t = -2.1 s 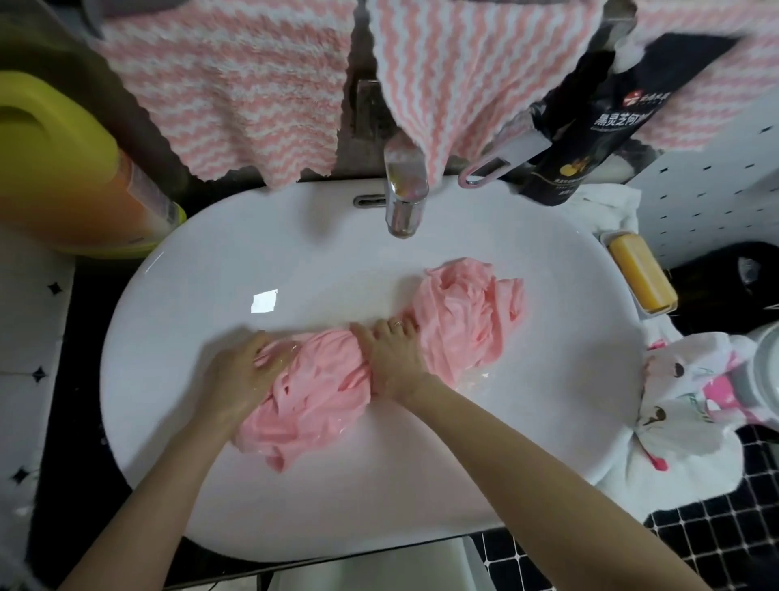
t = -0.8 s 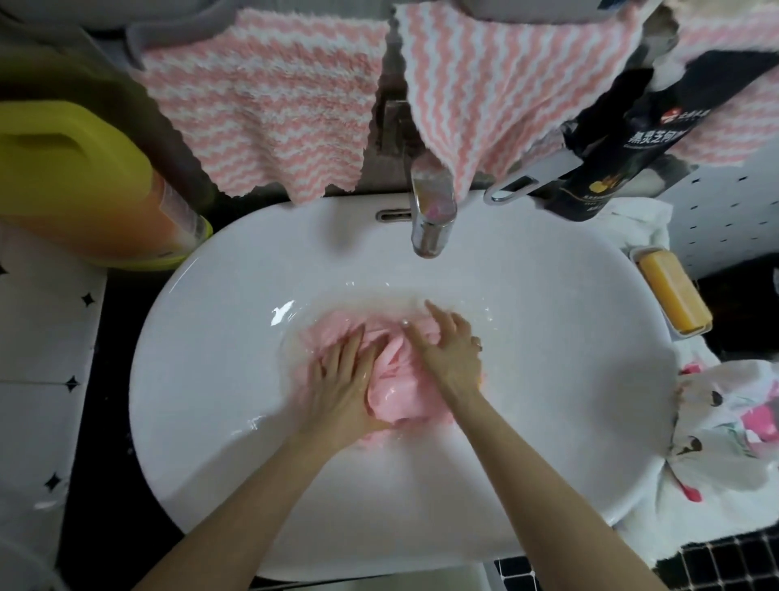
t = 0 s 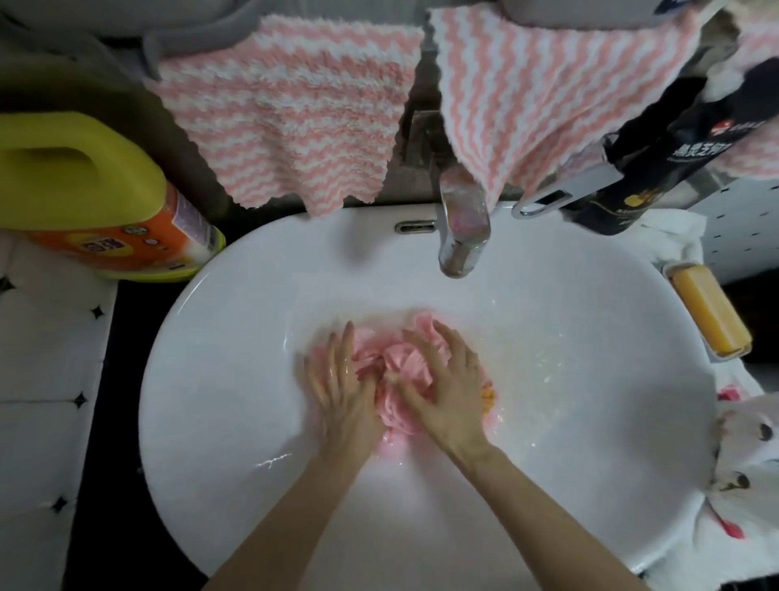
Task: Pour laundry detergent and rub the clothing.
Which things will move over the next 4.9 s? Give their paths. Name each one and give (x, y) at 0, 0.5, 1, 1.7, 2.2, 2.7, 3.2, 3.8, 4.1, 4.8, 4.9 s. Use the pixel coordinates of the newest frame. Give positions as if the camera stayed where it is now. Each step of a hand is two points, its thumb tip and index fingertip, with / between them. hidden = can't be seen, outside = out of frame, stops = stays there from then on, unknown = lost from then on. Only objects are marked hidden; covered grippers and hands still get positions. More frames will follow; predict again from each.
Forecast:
pink garment: (399, 378) (396, 377) (394, 388) (399, 381) (402, 369) (403, 375) (419, 386) (393, 392) (390, 389) (399, 387) (393, 397)
left hand: (390, 397)/(381, 366) (400, 428)/(377, 371) (409, 405)/(372, 365) (402, 432)/(369, 373) (397, 433)/(387, 342) (394, 409)/(384, 372) (415, 385)/(368, 335) (384, 396)/(368, 359) (392, 408)/(371, 362) stops
right hand: (394, 372)/(401, 338) (413, 312)/(417, 341) (389, 332)/(404, 346) (388, 314)/(411, 335) (447, 416)/(445, 341) (441, 399)/(428, 368) (463, 332)/(493, 311) (371, 389)/(385, 365) (394, 321)/(395, 332) (409, 313)/(403, 333) (391, 359)/(398, 340)

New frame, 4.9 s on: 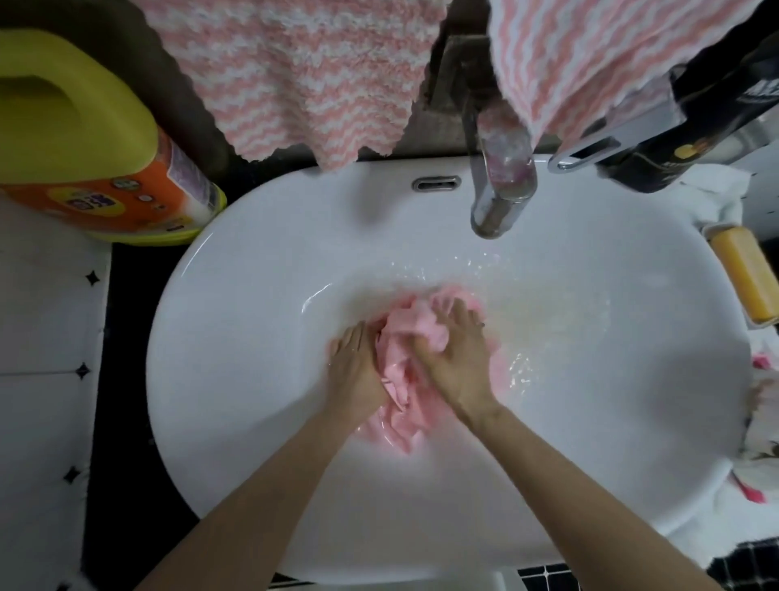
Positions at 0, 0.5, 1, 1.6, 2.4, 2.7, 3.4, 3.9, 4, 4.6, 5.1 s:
pink garment: (409, 366) (411, 347) (407, 355) (409, 350) (420, 347) (418, 336) (427, 343) (445, 376) (438, 368) (434, 338) (438, 371)
left hand: (407, 373)/(388, 325) (401, 367)/(381, 325) (414, 379)/(386, 322) (411, 376)/(380, 325) (403, 411)/(398, 324) (383, 410)/(399, 360) (414, 352)/(378, 282) (436, 379)/(419, 312) (448, 421)/(420, 339) (427, 309)/(430, 294) (415, 369)/(388, 311)
right hand: (409, 327)/(414, 307) (427, 254)/(425, 293) (407, 290)/(412, 304) (393, 286)/(409, 308) (451, 431)/(441, 341) (455, 389)/(446, 353) (449, 312)/(475, 274) (472, 349)/(470, 353) (435, 379)/(444, 332) (439, 308)/(446, 325) (467, 366)/(463, 314)

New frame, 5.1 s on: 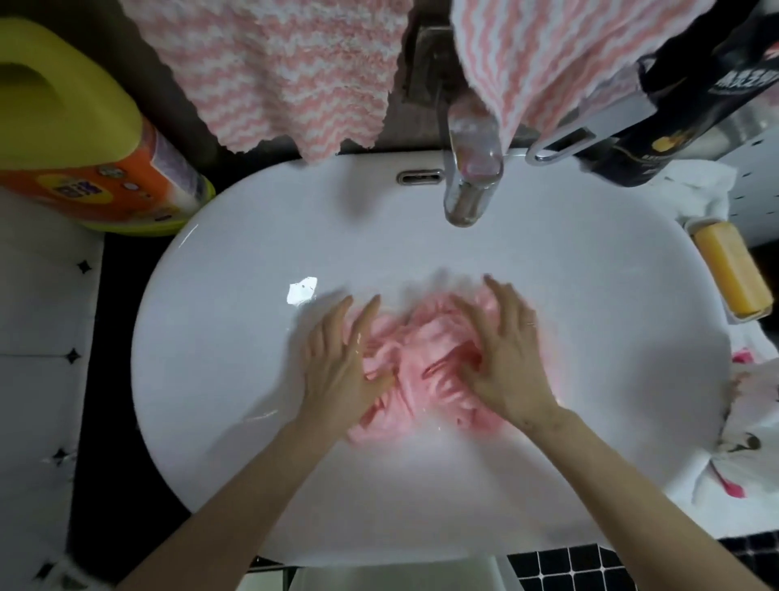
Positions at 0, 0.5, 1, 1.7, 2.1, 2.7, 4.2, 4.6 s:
pink garment: (421, 363) (423, 347) (428, 335) (437, 367) (429, 358) (426, 346) (435, 369) (432, 385)
left hand: (399, 361)/(373, 304) (402, 349)/(393, 321) (412, 298)/(395, 271) (409, 360)/(405, 327) (405, 321)/(398, 326) (376, 324)/(351, 282) (397, 294)/(411, 327) (430, 416)/(396, 343)
right hand: (450, 359)/(447, 308) (414, 331)/(424, 321) (443, 277)/(443, 278) (413, 343)/(407, 325) (416, 307)/(417, 318) (446, 301)/(459, 246) (460, 319)/(446, 312) (412, 390)/(408, 348)

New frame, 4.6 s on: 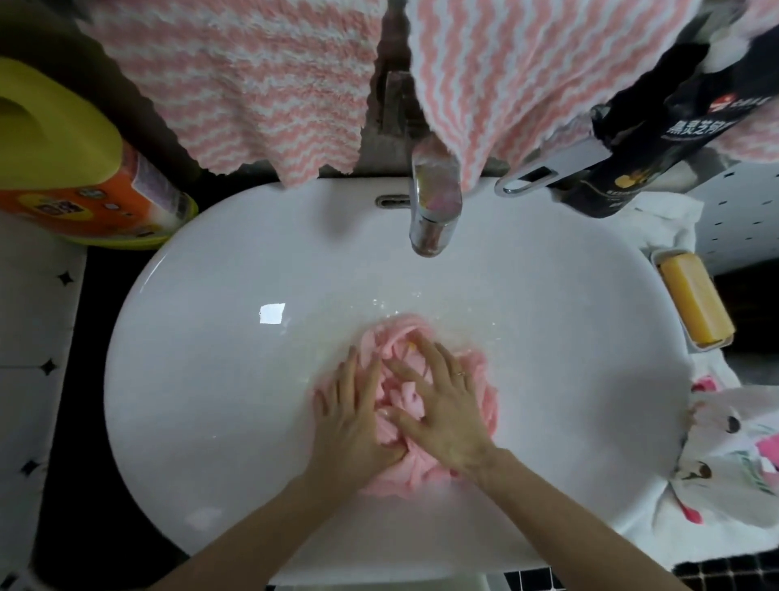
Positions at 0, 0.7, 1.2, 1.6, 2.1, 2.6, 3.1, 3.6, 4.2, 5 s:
pink garment: (405, 402) (395, 362) (396, 403) (401, 386) (388, 389) (401, 379) (392, 375) (398, 390) (405, 355) (395, 374)
left hand: (403, 432)/(373, 359) (376, 322)/(374, 309) (402, 401)/(378, 369) (393, 349)/(385, 344) (406, 428)/(371, 351) (395, 345)/(380, 337) (385, 334)/(362, 300) (391, 381)/(377, 352) (369, 285)/(368, 328) (379, 344)/(380, 332)
right hand: (385, 407)/(384, 365) (419, 299)/(416, 305) (374, 385)/(388, 363) (382, 318)/(405, 329) (386, 372)/(392, 346) (389, 330)/(403, 335) (414, 324)/(413, 311) (392, 373)/(405, 351) (442, 304)/(434, 318) (403, 337)/(406, 342)

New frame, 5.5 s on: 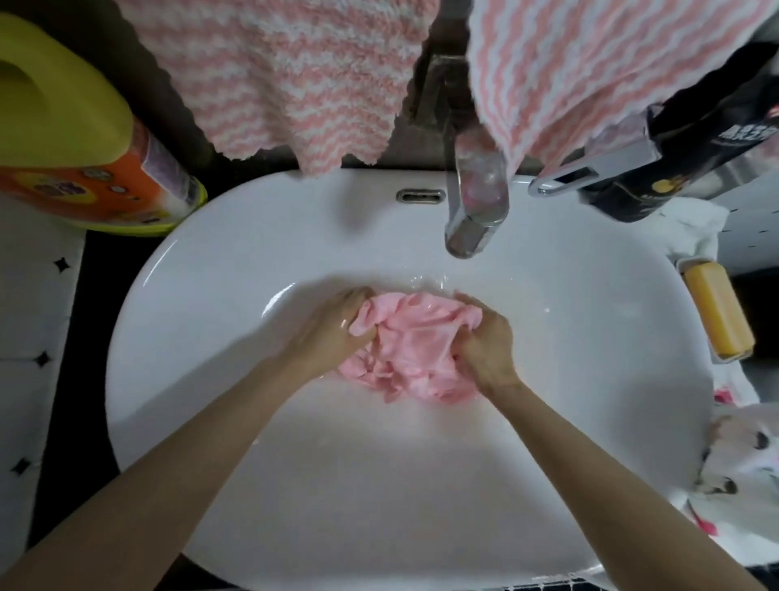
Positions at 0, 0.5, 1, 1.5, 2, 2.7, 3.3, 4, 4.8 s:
pink garment: (414, 346) (426, 341) (417, 360) (413, 377) (413, 387) (406, 372) (401, 356) (404, 347) (416, 337)
left hand: (378, 325)/(382, 305) (383, 351)/(395, 353) (380, 374)/(397, 321) (400, 280)/(408, 292) (420, 408)/(394, 340) (403, 390)/(385, 346) (386, 380)/(378, 334) (401, 388)/(387, 328) (329, 303)/(328, 291)
right hand: (449, 315)/(440, 300) (468, 376)/(445, 358) (479, 351)/(463, 341) (419, 287)/(427, 302) (403, 378)/(409, 339) (391, 389)/(402, 346) (428, 376)/(407, 311) (410, 381)/(404, 323) (454, 306)/(449, 269)

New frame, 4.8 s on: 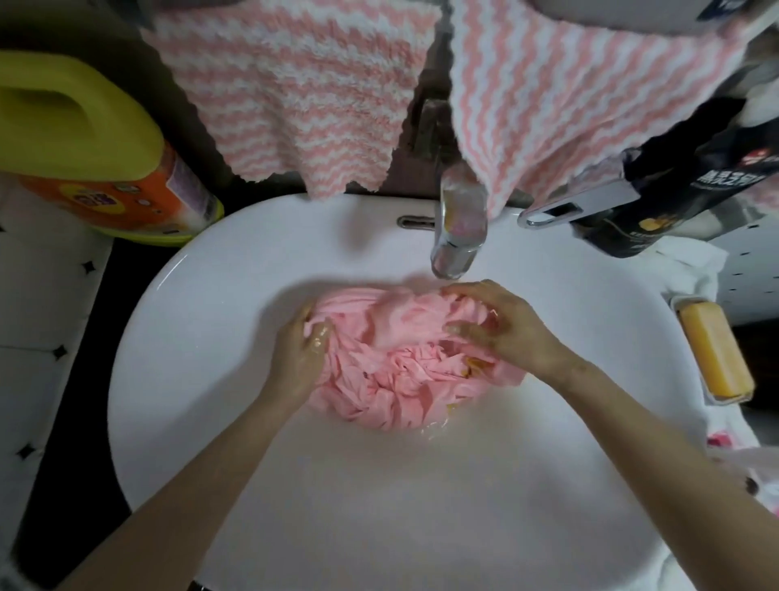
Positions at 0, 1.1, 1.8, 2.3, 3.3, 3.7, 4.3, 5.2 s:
pink garment: (405, 357) (415, 417) (402, 378) (400, 374) (393, 389) (400, 368) (402, 375) (379, 395)
left hand: (324, 318)/(326, 307) (395, 423)/(390, 370) (412, 441)/(395, 362) (393, 359)/(386, 340) (376, 372)/(373, 354) (379, 362)/(352, 308) (368, 381)/(368, 330) (377, 387)/(383, 361)
right hand: (444, 329)/(441, 293) (441, 418)/(420, 398) (398, 398)/(404, 357) (416, 340)/(417, 341) (390, 384)/(403, 356) (410, 327)/(397, 336) (459, 363)/(441, 349) (387, 352)/(396, 357)

